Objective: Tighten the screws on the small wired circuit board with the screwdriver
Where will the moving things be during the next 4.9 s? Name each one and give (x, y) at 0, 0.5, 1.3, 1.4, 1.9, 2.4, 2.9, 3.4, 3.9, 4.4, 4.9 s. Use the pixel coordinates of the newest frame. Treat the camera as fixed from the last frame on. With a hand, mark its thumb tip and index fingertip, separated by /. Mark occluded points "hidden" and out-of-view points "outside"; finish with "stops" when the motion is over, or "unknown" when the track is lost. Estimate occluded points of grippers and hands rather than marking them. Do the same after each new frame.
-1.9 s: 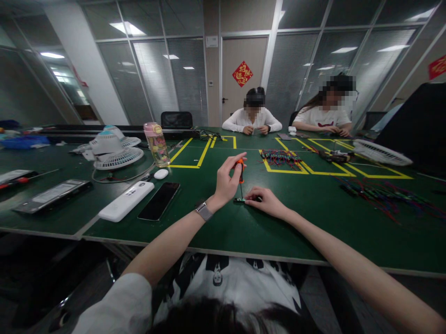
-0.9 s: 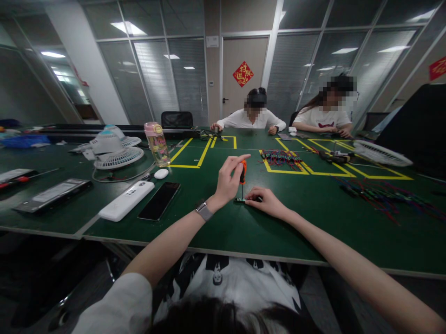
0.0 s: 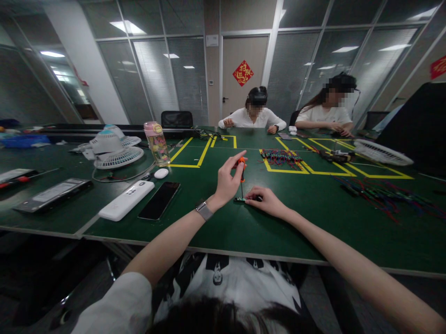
left hand: (243, 163)/(247, 152) (242, 162)/(247, 151) (247, 165)/(250, 157) (250, 167)/(250, 160) (247, 165)/(248, 155) (242, 164)/(250, 152) (242, 164)/(251, 157) (247, 165)/(250, 160) (249, 166)/(251, 160) (248, 166)/(251, 159) (244, 164)/(250, 155)

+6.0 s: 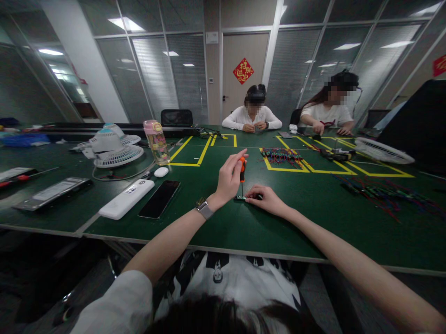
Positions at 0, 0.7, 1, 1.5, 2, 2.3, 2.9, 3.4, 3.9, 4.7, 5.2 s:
left hand: (241, 162)/(249, 151) (243, 163)/(249, 152) (253, 167)/(250, 159) (249, 165)/(249, 158) (244, 162)/(247, 153) (241, 162)/(248, 153) (240, 161)/(247, 152) (249, 165)/(249, 158) (247, 164)/(247, 156) (240, 161)/(248, 154) (246, 163)/(248, 157)

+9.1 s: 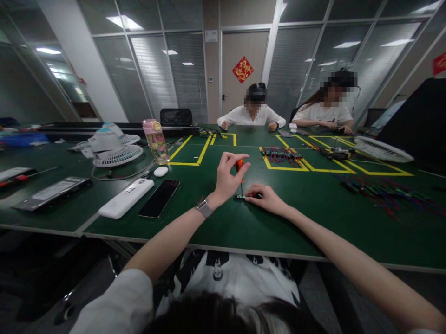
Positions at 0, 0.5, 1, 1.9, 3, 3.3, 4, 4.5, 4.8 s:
left hand: (248, 163)/(249, 157) (249, 164)/(248, 158) (243, 160)/(246, 150) (243, 160)/(248, 154) (248, 162)/(247, 157) (238, 159)/(246, 149) stops

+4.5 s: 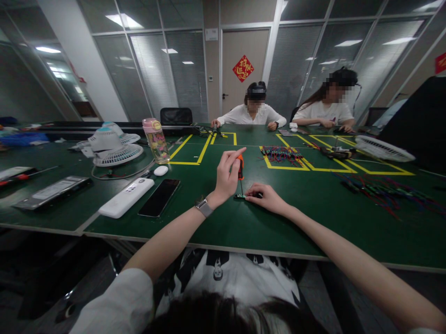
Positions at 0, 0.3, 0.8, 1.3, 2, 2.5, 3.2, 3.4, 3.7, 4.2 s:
left hand: (238, 158)/(247, 150) (240, 159)/(245, 147) (240, 159)/(248, 152) (244, 160)/(247, 151) (243, 160)/(248, 151) (240, 159)/(247, 149) (241, 159)/(246, 149) (248, 162)/(247, 155) (238, 158)/(247, 149) (241, 159)/(246, 152)

